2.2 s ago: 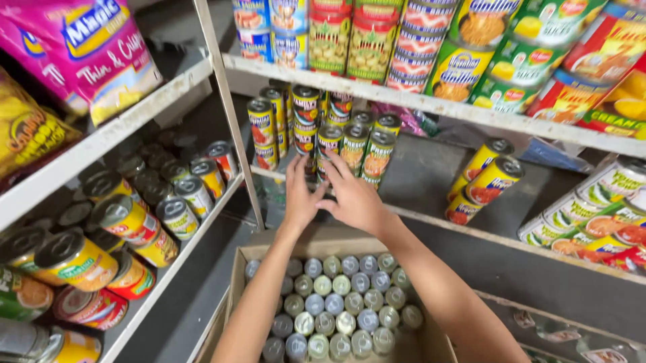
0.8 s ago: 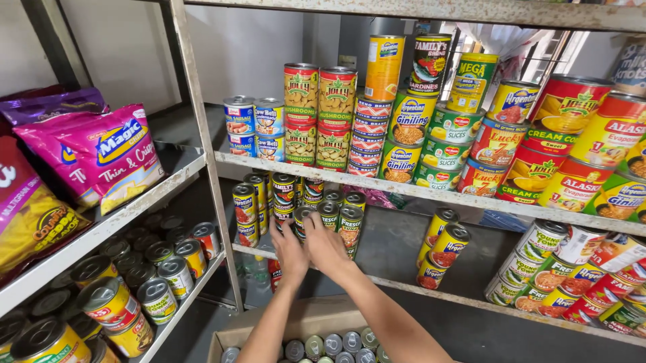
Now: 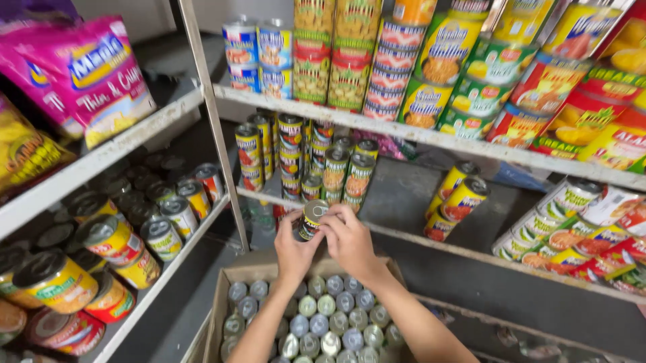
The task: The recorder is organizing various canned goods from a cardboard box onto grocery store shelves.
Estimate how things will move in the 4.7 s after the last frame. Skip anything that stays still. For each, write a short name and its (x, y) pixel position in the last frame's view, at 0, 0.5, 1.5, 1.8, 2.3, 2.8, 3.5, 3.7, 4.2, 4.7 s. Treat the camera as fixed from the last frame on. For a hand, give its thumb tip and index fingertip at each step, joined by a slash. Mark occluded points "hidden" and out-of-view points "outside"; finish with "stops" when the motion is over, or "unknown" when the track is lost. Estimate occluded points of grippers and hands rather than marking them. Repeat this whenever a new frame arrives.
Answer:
black and yellow sardine cans: (312, 220) (362, 292) outside outside stops
left hand: (322, 229)/(301, 212) (363, 305)/(345, 285) outside/(376, 341) outside/(374, 342) outside/(377, 344) outside/(377, 345) outside/(380, 349) outside/(379, 351) (356, 329)/(352, 310) (312, 248)/(303, 221)
right hand: (323, 228)/(323, 222) (357, 308)/(364, 273) outside/(399, 358) outside/(396, 357) outside/(394, 358) outside/(393, 357) outside/(390, 354) outside/(386, 357) (368, 334)/(366, 325) (311, 246)/(316, 218)

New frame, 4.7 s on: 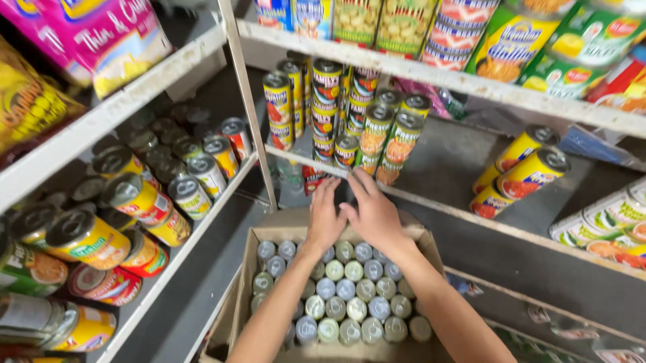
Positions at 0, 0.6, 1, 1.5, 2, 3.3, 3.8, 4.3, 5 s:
black and yellow sardine can: (345, 151) (334, 163) (333, 156) (334, 151) (336, 159) (287, 302) (271, 343) (269, 358) hidden
left hand: (344, 208)/(336, 179) (342, 179)/(327, 151) (343, 174)/(325, 148) (345, 175)/(323, 147) (343, 176)/(323, 148) (275, 329)/(280, 285) outside/(267, 325) outside/(263, 345) (260, 361)/(272, 331)
right hand: (344, 207)/(351, 177) (346, 177)/(341, 138) (344, 173)/(343, 138) (342, 159)/(340, 148) (348, 160)/(343, 152) (288, 324)/(282, 295) outside/(271, 331) (296, 359)/(281, 326) (293, 356)/(282, 326)

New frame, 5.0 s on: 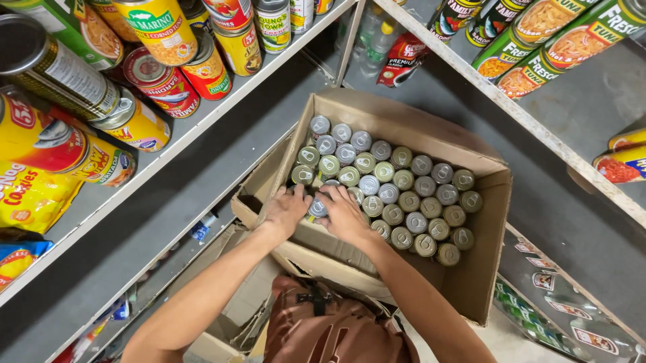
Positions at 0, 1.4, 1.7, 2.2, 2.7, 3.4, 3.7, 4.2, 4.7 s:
black Family's sardine can: outside outside outside outside outside (472, 24) (436, 102) (384, 179) (335, 230)
left hand: (286, 217)/(303, 197) (434, 71)/(437, 22) (464, 18)/outside outside outside (439, 63)/(439, 27) (419, 132)/(412, 93) (376, 203)/(365, 166) (304, 220)/(324, 193)
right hand: (319, 225)/(317, 195) (447, 71)/(475, 27) outside outside outside (452, 20)/(486, 10) (419, 101)/(459, 71) (373, 188)/(391, 154) (331, 246)/(328, 214)

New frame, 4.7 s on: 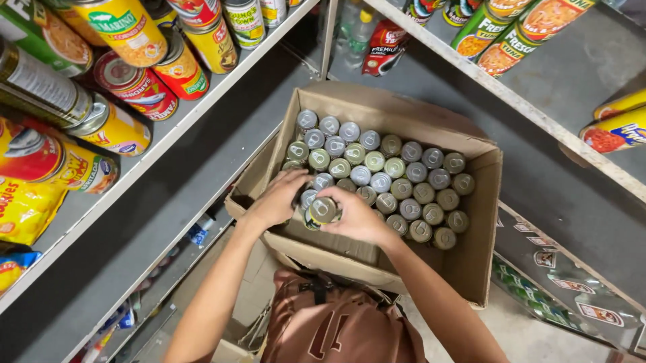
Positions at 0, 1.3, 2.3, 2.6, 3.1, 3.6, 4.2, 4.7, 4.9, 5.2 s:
black Family's sardine can: (321, 212) (302, 219) (307, 228) stops
stacked Family's sardine cans: (424, 8) (424, 8) (424, 8) (424, 8) (424, 8) outside outside (410, 35) (383, 94) (368, 149)
left hand: (292, 207)/(311, 178) (289, 224)/(299, 186) (347, 152)/(357, 108) (397, 81)/(404, 28) outside outside outside (425, 56)/(414, 2) (398, 116)/(387, 71) (377, 170)/(370, 130)
right hand: (321, 230)/(316, 199) (308, 237)/(300, 207) (355, 173)/(361, 150) (401, 97)/(418, 64) (455, 1)/outside outside outside (412, 50)/outside (390, 110)/(411, 67) (370, 165)/(383, 126)

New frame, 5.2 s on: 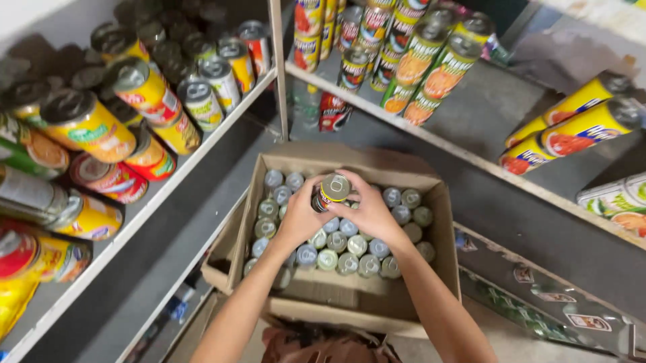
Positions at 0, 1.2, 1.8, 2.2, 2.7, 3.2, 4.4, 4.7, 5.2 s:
stacked Family's sardine cans: (331, 193) (305, 281) (305, 279) (304, 276) (301, 279) (306, 285) stops
black and yellow sardine can: (352, 69) (352, 69) (352, 69) (352, 69) (352, 69) (352, 69) (347, 65) (349, 67) (348, 84)
left hand: (339, 211)/(326, 177) (285, 281)/(288, 244) (290, 287)/(292, 247) (286, 286)/(291, 246) (284, 288)/(289, 248) (297, 245)/(301, 213) (345, 81)/(335, 47) (348, 82)/(339, 58) (347, 100)/(339, 75)
right hand: (331, 207)/(337, 172) (319, 295)/(299, 275) (318, 292)/(300, 273) (317, 288)/(297, 270) (316, 290)/(295, 271) (314, 272)/(299, 247) (342, 80)/(358, 52) (336, 79)/(358, 53) (348, 96)/(366, 74)

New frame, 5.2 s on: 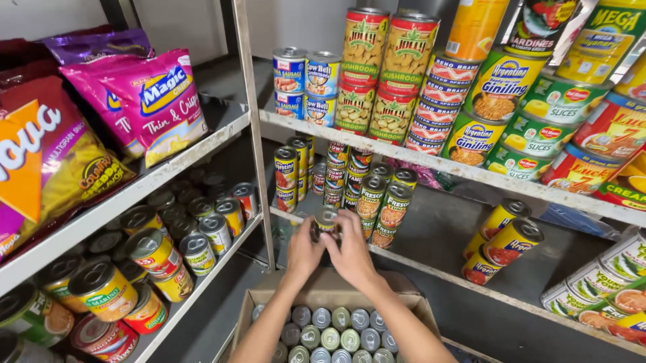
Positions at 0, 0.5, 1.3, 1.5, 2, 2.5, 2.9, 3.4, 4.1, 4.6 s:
black and yellow sardine can: (325, 224) (332, 310) outside outside outside outside outside outside outside outside
left hand: (326, 236)/(316, 218) (337, 329)/(323, 301) outside outside outside outside outside outside outside outside/(315, 335)
right hand: (325, 236)/(336, 219) (330, 327)/(334, 297) outside outside outside outside outside outside outside outside

